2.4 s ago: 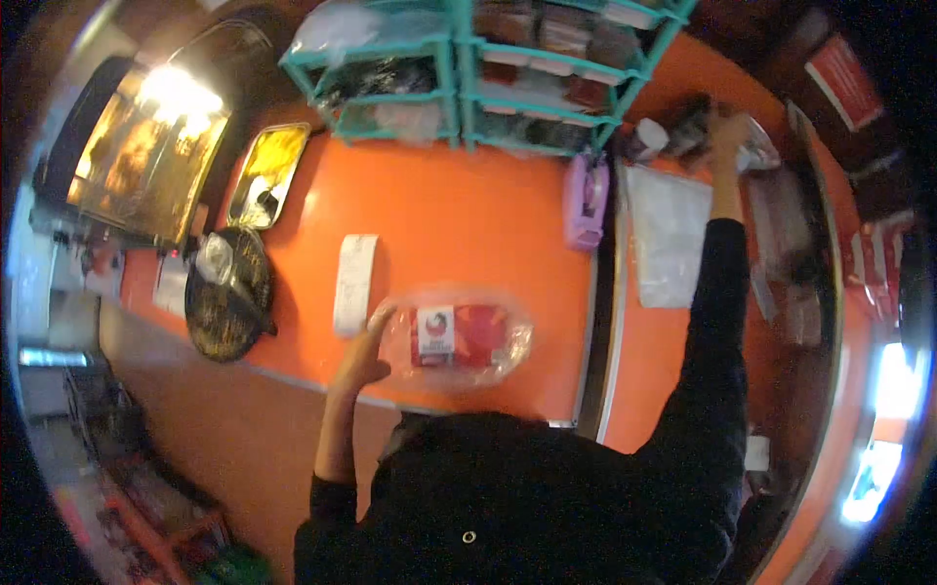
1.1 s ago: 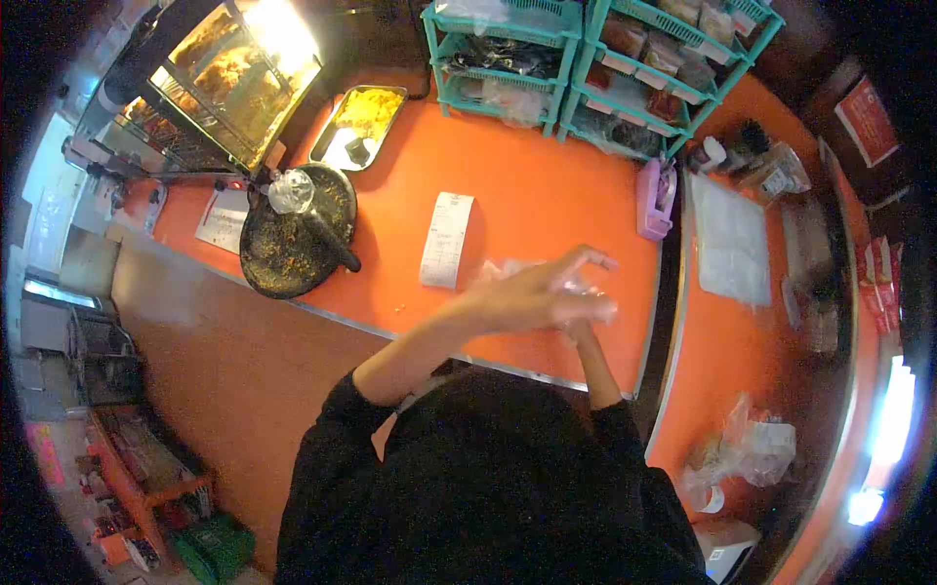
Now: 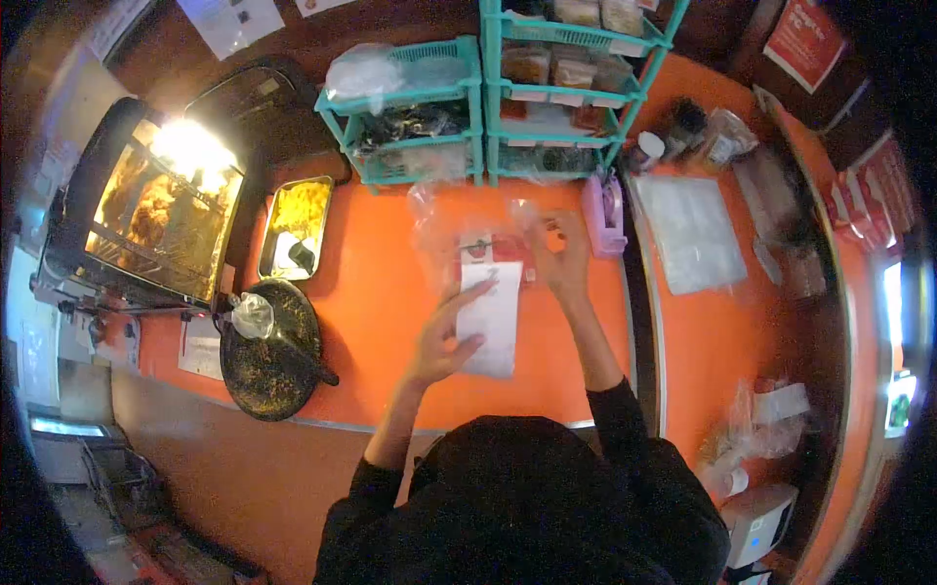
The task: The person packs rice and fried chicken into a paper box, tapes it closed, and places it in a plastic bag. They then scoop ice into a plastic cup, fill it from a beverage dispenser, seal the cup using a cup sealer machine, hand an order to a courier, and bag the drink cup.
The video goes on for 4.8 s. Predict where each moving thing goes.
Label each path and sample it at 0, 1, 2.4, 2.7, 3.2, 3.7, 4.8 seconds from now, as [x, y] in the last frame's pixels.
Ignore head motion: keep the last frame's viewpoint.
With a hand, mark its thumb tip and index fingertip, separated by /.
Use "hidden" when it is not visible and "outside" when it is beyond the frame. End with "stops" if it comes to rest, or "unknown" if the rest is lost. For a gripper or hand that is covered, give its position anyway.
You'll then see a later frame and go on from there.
clear plastic bag with red food box: [471, 246] [500, 237] [480, 213] [475, 219] [478, 223] [471, 253] hidden
white paper receipt: [489, 317] [532, 239] [546, 209] [550, 217] [551, 220] [530, 229] hidden
small stapler: [553, 237] hidden [578, 194] [582, 196] [587, 205] hidden hidden
left hand: [483, 337]/[483, 286] [530, 249]/[520, 232] [551, 217]/[554, 178] [556, 224]/[561, 186] [556, 226]/[561, 187] [496, 293]/[467, 251] outside
right hand: [528, 236]/[545, 214] [539, 240]/[538, 210] [575, 195]/[563, 195] [561, 207]/[550, 199] [593, 204]/[579, 208] [601, 163]/[621, 151] [130, 436]/[135, 441]

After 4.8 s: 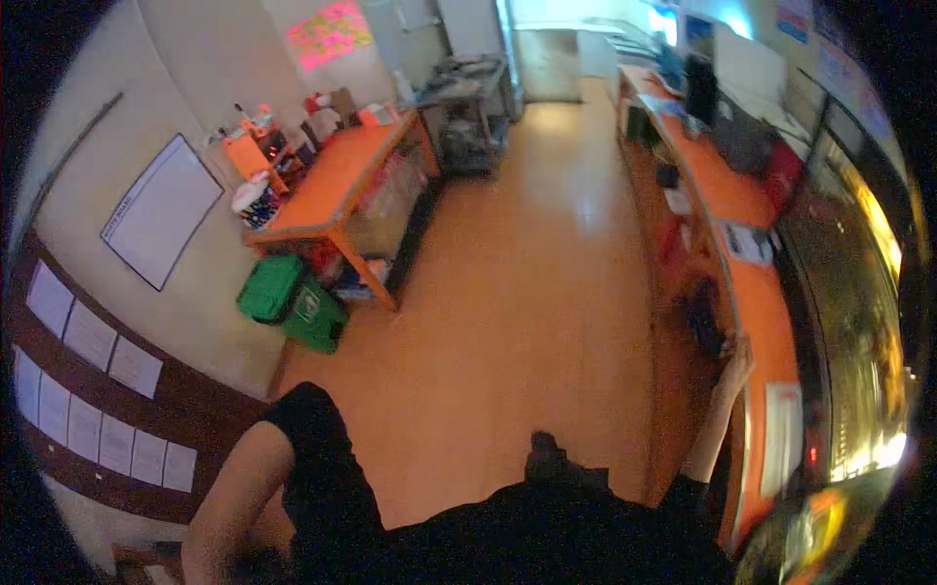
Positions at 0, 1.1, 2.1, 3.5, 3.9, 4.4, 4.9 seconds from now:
clear plastic drink cup: hidden [403, 78] [415, 43] [584, 23] [583, 23] [593, 26] [610, 32]
left hand: [367, 560]/[377, 552] [414, 79]/[410, 81] [418, 43]/[410, 39] [582, 20]/[583, 25] [586, 23]/[582, 24] [595, 26]/[592, 27] [608, 32]/[612, 33]
right hand: [742, 331]/[728, 333] [571, 193]/[569, 196] [563, 126]/[563, 130] [604, 38]/[607, 40] [613, 37]/[614, 37] [618, 37]/[619, 38] [617, 46]/[618, 48]

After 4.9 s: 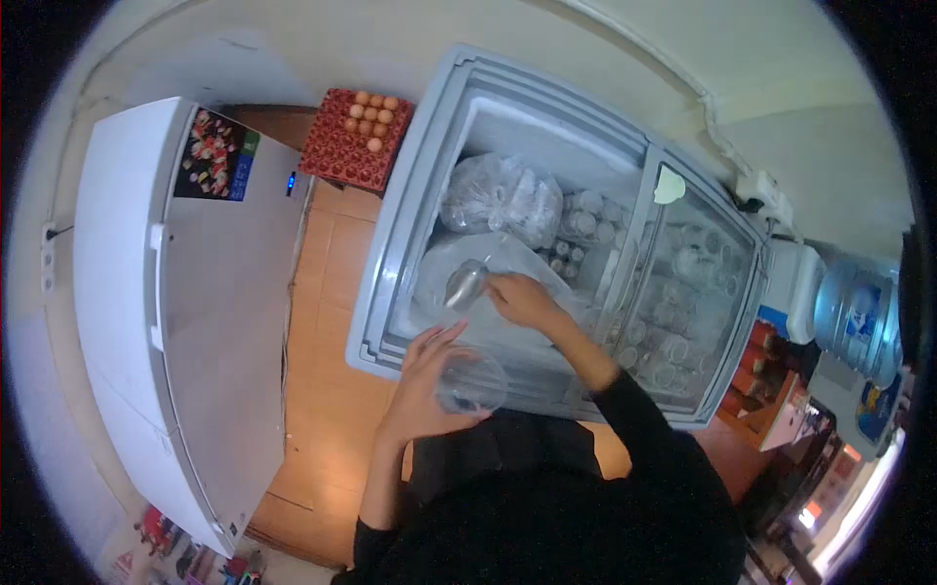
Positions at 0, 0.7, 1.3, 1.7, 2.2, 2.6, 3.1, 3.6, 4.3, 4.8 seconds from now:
clear plastic drink cup: [468, 385] [449, 377] [443, 381] [432, 374] [433, 366] [422, 377] [432, 377] [429, 372] [445, 364] [437, 355]
metal ice scoop: [467, 284] [481, 295] [485, 284] [503, 301] [500, 305] [496, 302] [506, 313] [539, 311] [528, 326] [511, 280]
left hand: [478, 405]/[464, 351] [453, 406]/[451, 352] [442, 410]/[448, 354] [432, 404]/[437, 351] [430, 393]/[438, 341] [419, 403]/[427, 353] [427, 407]/[438, 352] [424, 403]/[437, 347] [438, 389]/[451, 336] [434, 385]/[447, 331]
right hand: [492, 294]/[489, 282] [510, 307]/[483, 283] [507, 296]/[480, 275] [520, 317]/[494, 291] [518, 321]/[502, 293] [517, 315]/[494, 287] [525, 324]/[505, 296] [538, 316]/[542, 282] [532, 346]/[537, 337] [516, 287]/[514, 263]

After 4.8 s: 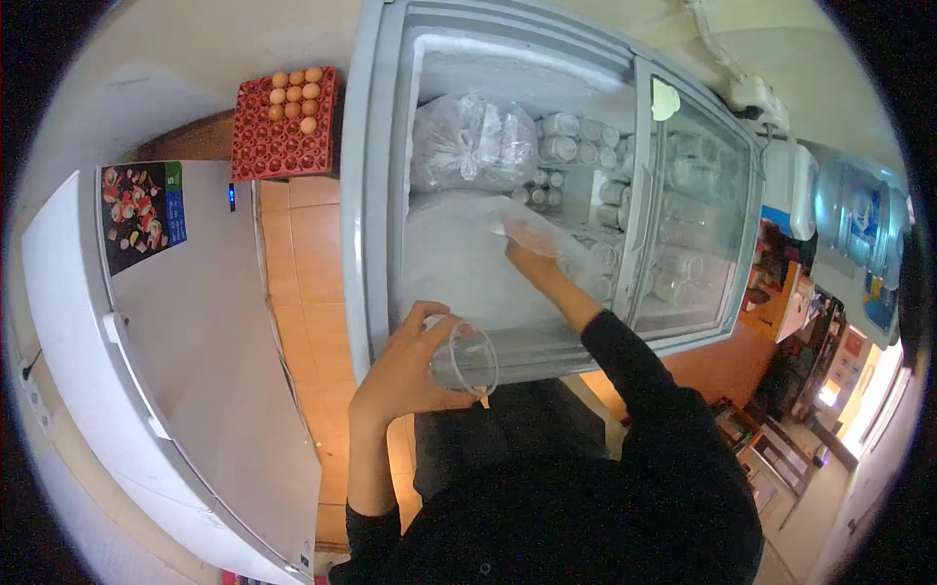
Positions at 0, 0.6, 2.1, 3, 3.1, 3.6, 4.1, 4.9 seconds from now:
clear plastic drink cup: [466, 361] [474, 369] [494, 377] [543, 312] [551, 311] [514, 300] [531, 344] [792, 384]
sliding glass freezer lid: [691, 212] [691, 212] [691, 212] [691, 212] [691, 212] [691, 212] [700, 231] [701, 293]
metal ice scoop: [505, 231] [504, 243] [458, 274] [650, 320] [631, 322] [638, 316] [598, 339] hidden
left hand: [473, 397]/[468, 330] [477, 409]/[476, 340] [502, 413]/[498, 348] [536, 336]/[549, 275] [545, 332]/[562, 277] [516, 318]/[508, 265] [557, 373]/[527, 301] [777, 409]/[809, 352]
right hand: [513, 238]/[505, 212] [506, 253]/[497, 230] [462, 282]/[465, 273] [652, 313]/[636, 302] [640, 314]/[628, 307] [624, 306]/[621, 274] [623, 218]/[650, 202] [636, 340]/[626, 317]

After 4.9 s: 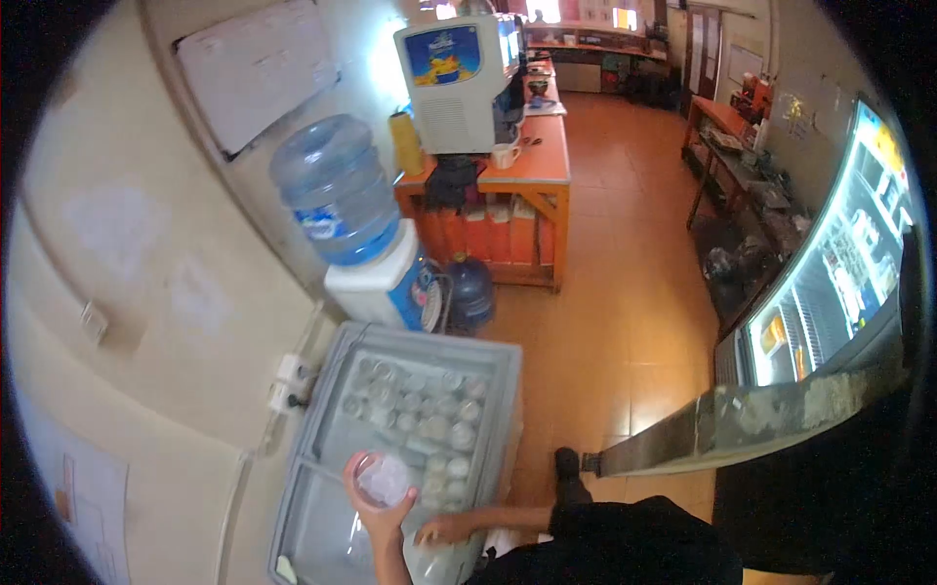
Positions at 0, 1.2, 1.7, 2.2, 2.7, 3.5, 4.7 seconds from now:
clear plastic drink cup: [382, 480] [428, 291] [428, 286] [426, 290] [424, 312] [495, 240] [537, 94]
sliding glass freezer lid: [359, 538] [371, 464] stops
left hand: [413, 489]/[358, 456] [439, 286]/[422, 299] [437, 283]/[423, 287] [436, 283]/[418, 292] [432, 309]/[415, 316] [497, 234]/[486, 246] [547, 91]/[521, 96]
right hand: [425, 549]/[417, 546] [586, 180]/[584, 188] [590, 170]/[588, 176] [597, 170]/[596, 176] [578, 155]/[576, 160] [502, 117]/[501, 114] [498, 104]/[495, 102]

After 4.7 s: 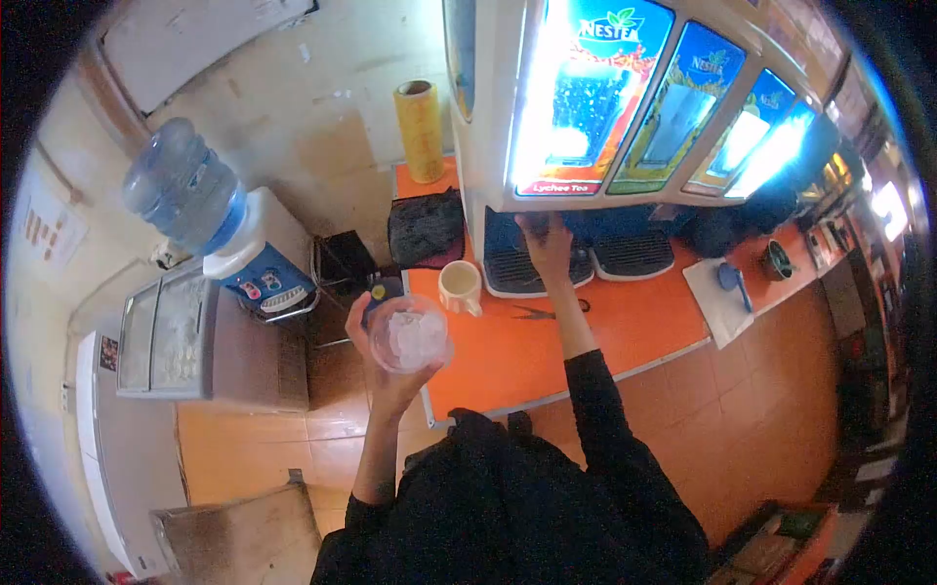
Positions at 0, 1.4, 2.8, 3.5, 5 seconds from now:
clear plastic drink cup: [408, 335] [470, 272] [500, 265] [691, 340] hidden
small clear measuring cup: [536, 224] [537, 225] [543, 255] [729, 296] hidden
left hand: [449, 361]/[364, 294] [496, 290]/[449, 250] [523, 280]/[480, 239] [694, 362]/[694, 311] unknown
right hand: [519, 219]/[537, 208] [520, 229]/[539, 220] [549, 263]/[557, 241] [728, 367]/[744, 318] unknown

